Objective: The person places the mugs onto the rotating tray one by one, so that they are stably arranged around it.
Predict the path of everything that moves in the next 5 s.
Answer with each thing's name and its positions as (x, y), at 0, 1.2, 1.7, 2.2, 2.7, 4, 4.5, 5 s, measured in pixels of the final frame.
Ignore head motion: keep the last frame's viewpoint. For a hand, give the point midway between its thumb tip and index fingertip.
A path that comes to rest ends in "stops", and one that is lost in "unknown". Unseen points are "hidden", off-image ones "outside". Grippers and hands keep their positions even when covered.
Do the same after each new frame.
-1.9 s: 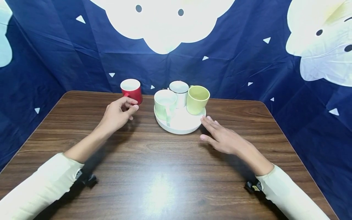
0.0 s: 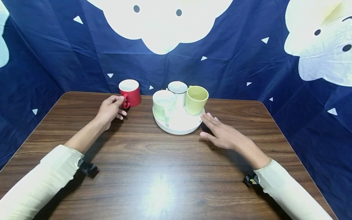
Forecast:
red mug: (130, 93) (130, 93) (130, 93) (130, 93) (131, 91) (129, 97) (129, 99) (129, 102)
left hand: (120, 98) (124, 97) (124, 97) (123, 98) (124, 97) (121, 105) (120, 107) (120, 110)

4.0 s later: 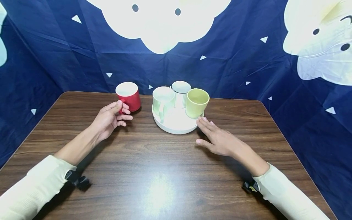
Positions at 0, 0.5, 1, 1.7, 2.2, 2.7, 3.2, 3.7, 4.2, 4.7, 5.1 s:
red mug: (128, 97) (128, 99) (128, 101) (129, 102) (131, 104) (133, 107) (135, 109) (138, 112) (142, 115) (149, 114) (153, 111)
left hand: (120, 104) (120, 107) (119, 109) (120, 111) (122, 113) (124, 117) (125, 119) (127, 124) (130, 128) (137, 128) (141, 124)

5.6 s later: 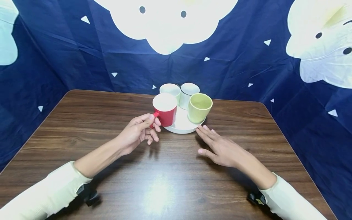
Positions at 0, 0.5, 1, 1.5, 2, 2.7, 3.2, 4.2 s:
red mug: (165, 109) (169, 109) (173, 110) (175, 110) stops
left hand: (153, 121) (158, 120) (162, 119) (165, 120) (167, 117) (166, 116) (159, 116) (156, 114)

